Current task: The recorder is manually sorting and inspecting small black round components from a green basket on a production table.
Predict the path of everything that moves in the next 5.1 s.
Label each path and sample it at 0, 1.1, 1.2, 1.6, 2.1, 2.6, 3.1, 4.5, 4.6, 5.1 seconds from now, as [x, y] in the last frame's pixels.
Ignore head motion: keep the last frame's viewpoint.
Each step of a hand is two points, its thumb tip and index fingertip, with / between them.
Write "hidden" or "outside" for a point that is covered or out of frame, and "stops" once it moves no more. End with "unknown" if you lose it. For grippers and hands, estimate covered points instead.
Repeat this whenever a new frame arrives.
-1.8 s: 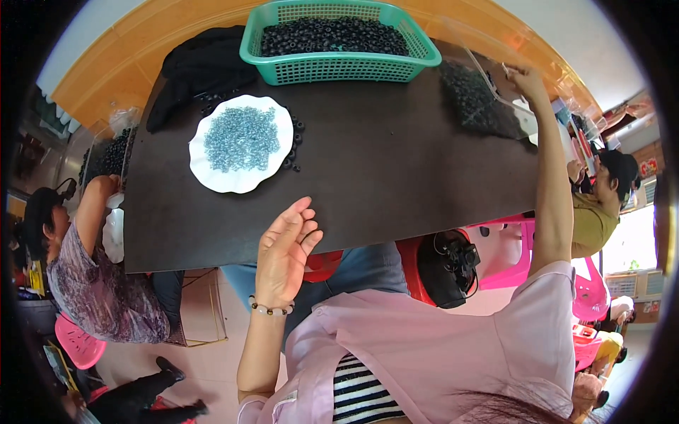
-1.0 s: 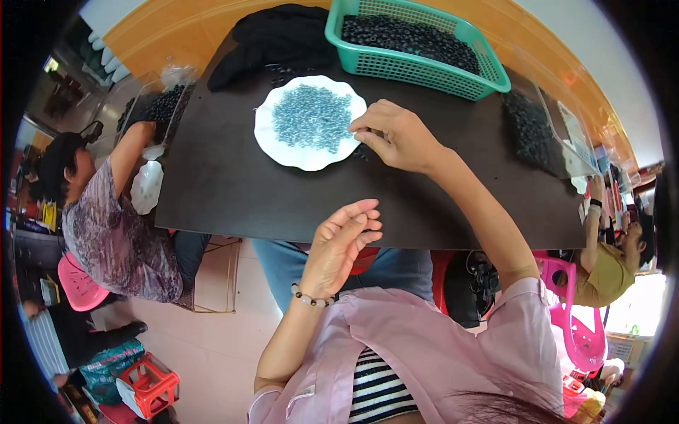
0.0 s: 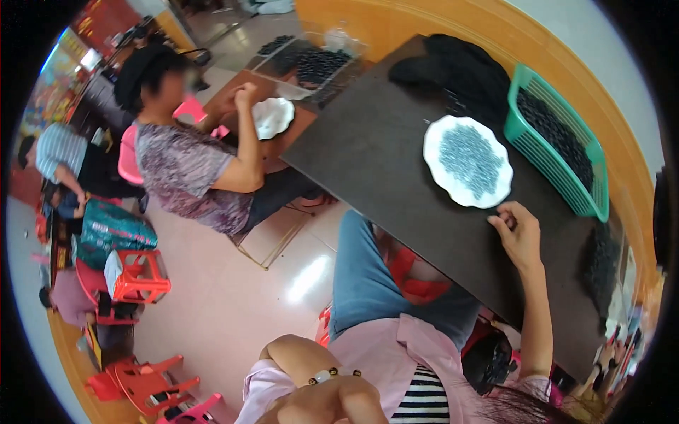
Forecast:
small black plastic cap: [495, 213] [497, 249] [487, 260] [480, 265] [470, 273] [475, 277] hidden hidden hidden hidden
right hand: [495, 220]/[502, 213] [504, 252]/[505, 249] [492, 266]/[494, 261] [476, 277]/[480, 274] [483, 280]/[480, 272] [481, 286]/[485, 271] [506, 260]/[507, 251] [466, 194]/[469, 188] [463, 194]/[467, 189] [468, 188]/[474, 187]

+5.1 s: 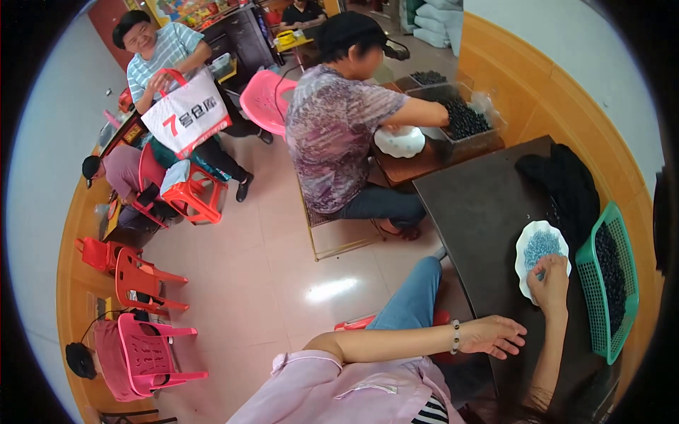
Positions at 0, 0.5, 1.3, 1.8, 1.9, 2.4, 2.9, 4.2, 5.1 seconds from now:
tiny bluish metal pin: hidden hidden [546, 333] [544, 347] [544, 348] [540, 353] stops
left hand: [518, 332]/[524, 334] [519, 335]/[524, 337] [543, 324]/[540, 339] [541, 341]/[538, 349] [541, 342]/[538, 350] [543, 346]/[537, 355] [543, 344]/[529, 358] [539, 360]/[540, 354] [536, 356]/[544, 354]
right hand: [536, 274]/[541, 274] [550, 271]/[549, 273] [545, 341]/[549, 337] [544, 352]/[558, 341] [544, 354]/[559, 341] [540, 357]/[544, 353] [542, 359]/[545, 358] [541, 364]/[542, 360] [538, 364]/[539, 358]

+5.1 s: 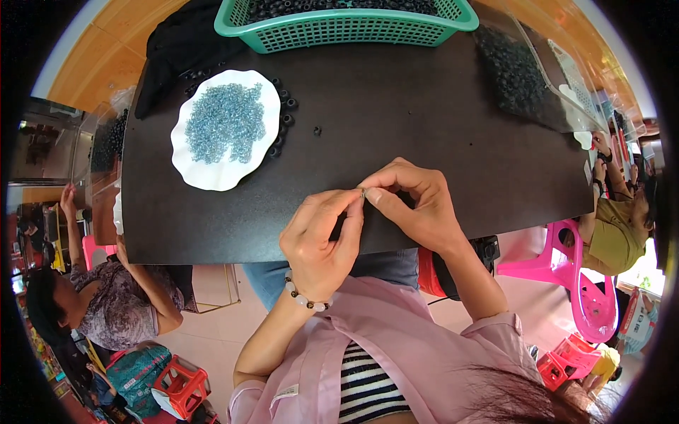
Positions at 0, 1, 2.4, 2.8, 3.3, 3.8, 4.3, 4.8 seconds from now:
tiny bluish metal pin: [364, 192] [361, 195] [358, 190] hidden hidden hidden hidden [339, 166]
left hand: [353, 202]/[355, 191] [344, 197]/[351, 188] [354, 198]/[354, 185] [343, 185]/[349, 180] [340, 178]/[343, 186] [338, 171]/[344, 192] [322, 164]/[327, 187] [338, 176]/[326, 185]
right hand: [375, 194]/[366, 190] [373, 192]/[368, 187] [368, 190]/[370, 185] [363, 189]/[360, 183] [358, 181]/[354, 175] [354, 184]/[350, 176] [356, 185]/[348, 180] [356, 169]/[350, 160]

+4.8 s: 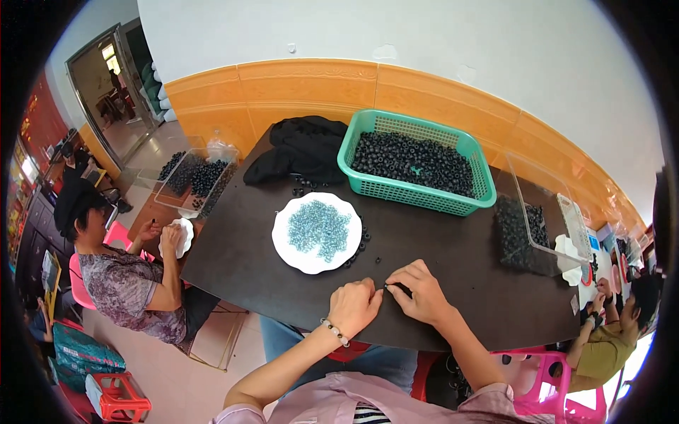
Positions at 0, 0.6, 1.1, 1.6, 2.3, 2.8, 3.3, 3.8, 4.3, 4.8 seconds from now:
round black plastic wheel: hidden hidden hidden [368, 237] [364, 242] [380, 264] [364, 304] [356, 313] [354, 322] [351, 325]
left hand: [380, 292]/[369, 296] [382, 293]/[369, 296] [378, 299]/[367, 298] [371, 307]/[368, 298] [372, 305]/[370, 296] [361, 295]/[361, 295] [353, 303]/[355, 303] [342, 311]/[358, 317] [345, 317]/[362, 322] [340, 319]/[357, 326]
right hand: [395, 289]/[393, 282] outside outside [403, 251]/[398, 243] [367, 248]/[370, 238] [384, 264]/[381, 260] [369, 307]/[363, 297] [362, 321]/[361, 303] [354, 332]/[356, 317] [352, 334]/[355, 320]

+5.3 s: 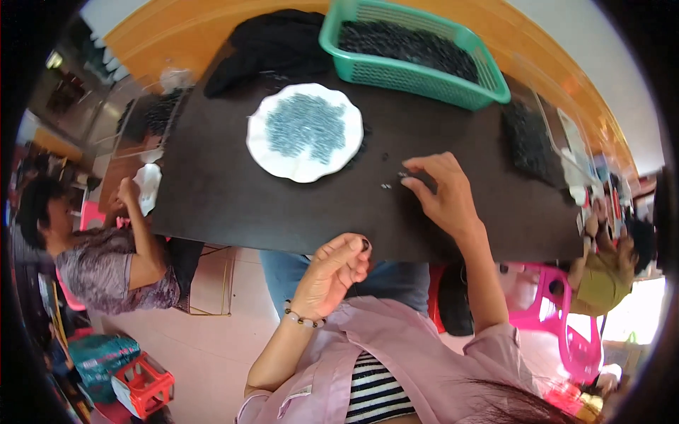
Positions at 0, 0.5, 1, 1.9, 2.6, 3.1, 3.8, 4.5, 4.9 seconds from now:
round black plastic wheel: [365, 245] [379, 232] [360, 237] [370, 258] [369, 244] [362, 236] [355, 226] [343, 223] [372, 228]
tiny bluish metal pin: [402, 174] hidden hidden [373, 257] [371, 244] [362, 235] [351, 225] [338, 220] [370, 228]
left hand: [356, 240]/[367, 247] [368, 230]/[380, 228] [350, 237]/[369, 230] [360, 254]/[377, 253] [356, 241]/[374, 242] [352, 233]/[372, 235] [336, 220]/[359, 219] [331, 215]/[352, 216] [353, 224]/[373, 226]
right hand: [414, 183]/[414, 170] [416, 179]/[411, 173] [372, 229]/[370, 224] [385, 256]/[383, 251] [391, 253]/[378, 238] [413, 207]/[404, 194] [376, 160]/[376, 155] [414, 146]/[414, 142] [421, 191]/[412, 186]

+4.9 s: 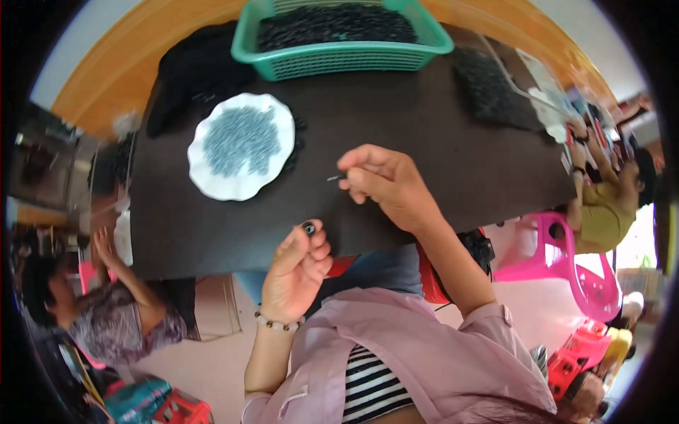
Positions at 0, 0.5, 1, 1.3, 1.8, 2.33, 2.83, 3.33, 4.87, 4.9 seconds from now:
small black plastic cap: hidden [326, 229] [328, 239] [329, 240] [329, 242] [329, 260] [334, 269] hidden hidden hidden
round black plastic wheel: [309, 228] [312, 237] [317, 242] [323, 242] [322, 244] [321, 262] [324, 275] [343, 328] hidden hidden
tiny bluish metal pin: [310, 228] [314, 237] [320, 243] hidden hidden hidden hidden hidden hidden hidden
left hand: [291, 228]/[314, 224] [297, 240]/[317, 234] [301, 246]/[322, 240] [307, 246]/[326, 239] [312, 249]/[326, 239] [313, 267]/[332, 259] [314, 276]/[326, 277] [339, 331]/[340, 327] [306, 228]/[316, 209] [306, 229]/[316, 210]
right hand: [349, 175]/[342, 172] [330, 231]/[329, 221] [329, 243]/[335, 233] [329, 246]/[334, 233] [331, 248]/[337, 235] [338, 271]/[307, 256] [336, 286]/[312, 272] [348, 342]/[325, 324] [330, 138]/[328, 130] [326, 141]/[323, 132]

